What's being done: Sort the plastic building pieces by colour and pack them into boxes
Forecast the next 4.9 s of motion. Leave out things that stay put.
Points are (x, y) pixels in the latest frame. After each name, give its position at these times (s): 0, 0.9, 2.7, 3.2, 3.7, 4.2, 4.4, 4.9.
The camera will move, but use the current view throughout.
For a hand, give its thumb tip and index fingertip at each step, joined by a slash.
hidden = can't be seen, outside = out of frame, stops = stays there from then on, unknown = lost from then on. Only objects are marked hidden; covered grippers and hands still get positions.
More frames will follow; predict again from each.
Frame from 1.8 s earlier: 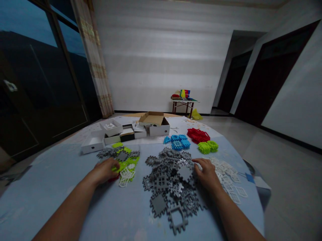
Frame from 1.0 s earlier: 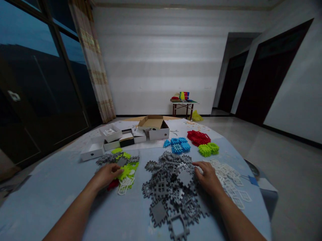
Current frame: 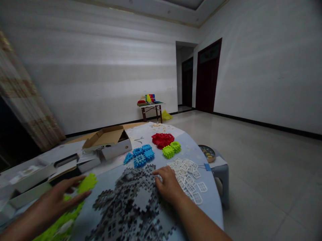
lime green solid tile: (88, 183) (168, 150) (168, 150) hidden hidden hidden hidden hidden
lime green frame tile: hidden hidden hidden hidden (72, 219) (72, 220) (65, 223) (143, 151)
left hand: (98, 182)/(95, 173) (157, 141)/(152, 140) unknown
right hand: (157, 179)/(152, 176) (159, 176)/(154, 173) (168, 165)/(165, 162) (172, 157)/(169, 155) (164, 168)/(158, 165) (167, 175)/(161, 171) (168, 173)/(164, 169) (167, 171)/(162, 166)

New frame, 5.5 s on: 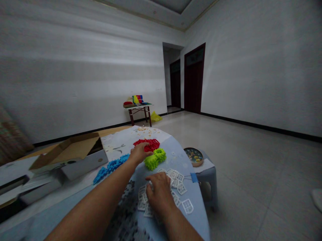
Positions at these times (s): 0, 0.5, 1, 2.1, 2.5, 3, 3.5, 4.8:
left hand: (152, 153)/(150, 145) (25, 217)/(29, 209) outside outside outside outside outside/(21, 236) outside
right hand: (150, 186)/(145, 180) (150, 190)/(146, 184) (150, 192)/(148, 186) (151, 193)/(148, 187) (150, 193)/(148, 187) (150, 194)/(147, 188) (150, 194)/(148, 187) (128, 211)/(126, 201)

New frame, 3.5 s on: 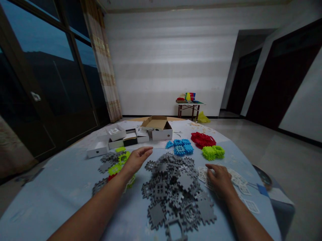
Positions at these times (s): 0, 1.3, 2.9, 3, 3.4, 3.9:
lime green frame tile: hidden (148, 156) (216, 148) (214, 148) hidden hidden
left hand: (151, 150)/(151, 149) (142, 157)/(142, 159) unknown
right hand: (209, 171)/(206, 166) (197, 169)/(194, 163) (214, 148)/(215, 145) (210, 150)/(210, 147) (195, 157)/(195, 153) (194, 164)/(193, 161)

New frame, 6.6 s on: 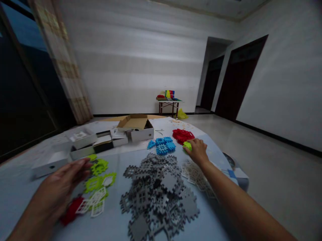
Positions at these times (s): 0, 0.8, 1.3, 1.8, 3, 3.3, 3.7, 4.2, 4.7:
lime green round-hole tile: (188, 145) (182, 150) hidden hidden hidden hidden hidden hidden hidden
white window insert: (98, 208) (99, 207) (137, 175) (191, 161) hidden hidden hidden hidden hidden
white window insert: (108, 181) (108, 181) (108, 181) (108, 181) (107, 186) (116, 177) (185, 156) hidden hidden
left hand: (84, 163)/(86, 162) (52, 188)/(56, 184) (55, 187)/(59, 186) (56, 185)/(59, 185) (53, 189)/(61, 185) stops
right hand: (185, 147)/(187, 142) (92, 223)/(96, 207) (130, 179)/(128, 179) (188, 154)/(185, 151) (108, 187)/(109, 188) (115, 177)/(112, 177) (185, 154)/(181, 152) (133, 177)/(128, 174) (82, 215)/(88, 209)

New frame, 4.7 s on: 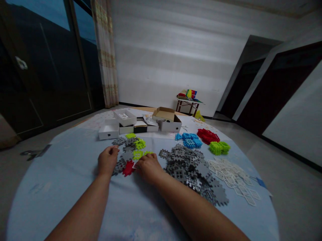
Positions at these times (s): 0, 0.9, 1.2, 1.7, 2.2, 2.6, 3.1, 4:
white window insert: (135, 166) (222, 156) hidden hidden hidden hidden hidden hidden
grey window tile: hidden (120, 165) (120, 165) (120, 165) (139, 159) (156, 154) (170, 152) hidden
left hand: (117, 147)/(118, 147) (117, 146)/(118, 147) (118, 147)/(118, 147) (125, 154)/(120, 152) unknown
right hand: (136, 170)/(138, 168) (222, 153)/(218, 147) (208, 154)/(205, 148) (206, 157)/(203, 152) (205, 156)/(201, 152) (184, 160)/(183, 152) (175, 155)/(173, 151) (155, 167)/(152, 162)

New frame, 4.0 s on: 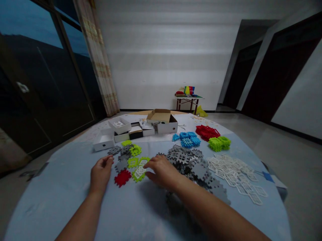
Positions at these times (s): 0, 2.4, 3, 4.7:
red square tile: (123, 177) (205, 129) stops
grey lattice tile: (115, 151) (115, 151) (115, 151) (116, 161)
right hand: (146, 175)/(143, 170) (208, 127)/(205, 126) (204, 147)/(202, 146) (207, 154)/(203, 151)

